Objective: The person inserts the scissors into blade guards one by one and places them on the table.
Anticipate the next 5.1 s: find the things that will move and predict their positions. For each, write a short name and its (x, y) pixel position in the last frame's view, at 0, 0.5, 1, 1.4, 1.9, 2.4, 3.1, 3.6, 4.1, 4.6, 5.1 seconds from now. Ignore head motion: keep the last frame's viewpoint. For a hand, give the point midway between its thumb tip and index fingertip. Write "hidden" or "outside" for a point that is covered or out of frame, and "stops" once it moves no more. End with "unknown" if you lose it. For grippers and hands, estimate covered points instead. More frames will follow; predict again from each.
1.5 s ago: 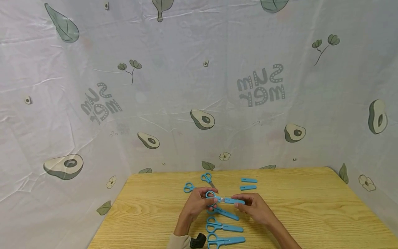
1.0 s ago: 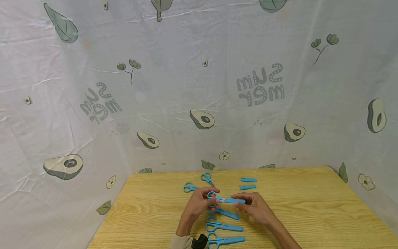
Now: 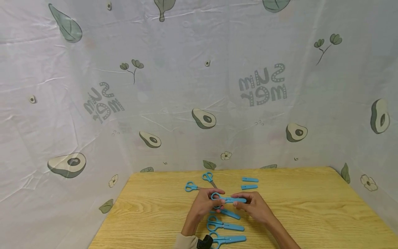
blue-handled scissors: (224, 200) (224, 200) (224, 200) (224, 200) (224, 201) (223, 201) (226, 200) (228, 199) (231, 198) (236, 204) (237, 205)
blue plastic blade guard: (236, 200) (237, 201) (237, 201) (236, 202) (236, 202) (236, 202) (238, 201) (240, 200) (244, 200) (248, 204) (247, 207)
left hand: (229, 196) (230, 197) (230, 197) (229, 198) (227, 198) (226, 198) (223, 196) (223, 195) (224, 195) (224, 195) (220, 193)
right hand: (236, 199) (236, 200) (236, 200) (236, 201) (237, 201) (237, 202) (241, 201) (243, 200) (246, 200) (249, 203) (251, 204)

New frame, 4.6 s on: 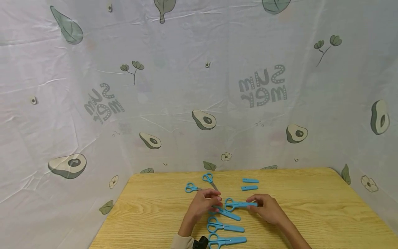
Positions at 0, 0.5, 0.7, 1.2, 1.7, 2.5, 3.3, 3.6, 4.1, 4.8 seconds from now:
left hand: (225, 196) (221, 194) (220, 194) (219, 195) (211, 197) (201, 195) (195, 192) (195, 192) (194, 191) (193, 189)
right hand: (249, 204) (251, 205) (252, 203) (255, 202) (265, 205) (274, 202) (271, 198) (269, 196) (268, 196) (261, 192)

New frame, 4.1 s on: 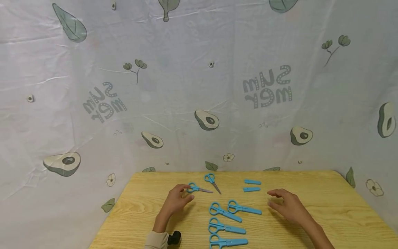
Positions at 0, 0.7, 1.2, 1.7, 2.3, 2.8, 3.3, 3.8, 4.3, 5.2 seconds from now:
right hand: (270, 198) (264, 193) (263, 193) (261, 192) (258, 189) (256, 189) stops

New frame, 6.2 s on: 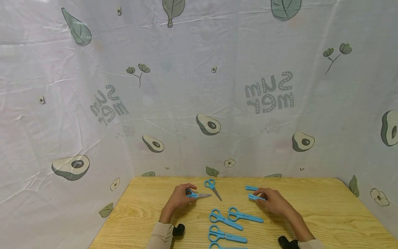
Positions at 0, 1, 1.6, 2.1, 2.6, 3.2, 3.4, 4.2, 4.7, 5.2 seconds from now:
blue-handled scissors: (197, 196) (194, 198) (193, 199) (194, 198) (193, 201) (194, 203) (195, 203) (198, 203) (201, 203) (203, 202)
blue plastic blade guard: (257, 198) (262, 202) (267, 204) (267, 205) (264, 205) (265, 210) (264, 211) (260, 211) (257, 211) (255, 210)
right hand: (257, 198) (262, 202) (266, 204) (266, 206) (263, 206) (265, 211) (263, 211) (259, 211) (257, 210) (254, 209)

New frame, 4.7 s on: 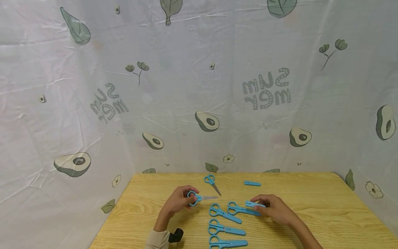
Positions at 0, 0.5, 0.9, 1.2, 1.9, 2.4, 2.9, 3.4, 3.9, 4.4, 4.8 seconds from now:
blue-handled scissors: (200, 199) (203, 197) (207, 197) (208, 197) (212, 197) (215, 197) (214, 196) (215, 196) (219, 196) stops
blue plastic blade guard: (255, 205) (253, 204) (248, 203) (248, 202) (243, 200) (242, 199) (243, 197) (240, 198) stops
left hand: (202, 195) (205, 195) (208, 195) (209, 194) (213, 194) (217, 193) (216, 192) (217, 193) (220, 194) stops
right hand: (255, 204) (252, 204) (248, 202) (247, 202) (243, 199) (242, 198) (243, 196) (241, 196) stops

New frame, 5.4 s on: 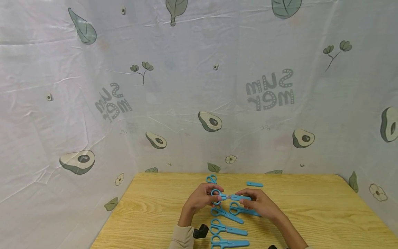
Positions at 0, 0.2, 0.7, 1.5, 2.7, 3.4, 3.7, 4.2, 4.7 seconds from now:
blue-handled scissors: (224, 197) (224, 197) (224, 197) (226, 198) (229, 198) (230, 198) (230, 198) (231, 199) (233, 202)
left hand: (226, 194) (227, 194) (226, 195) (230, 195) (234, 195) (236, 197) stops

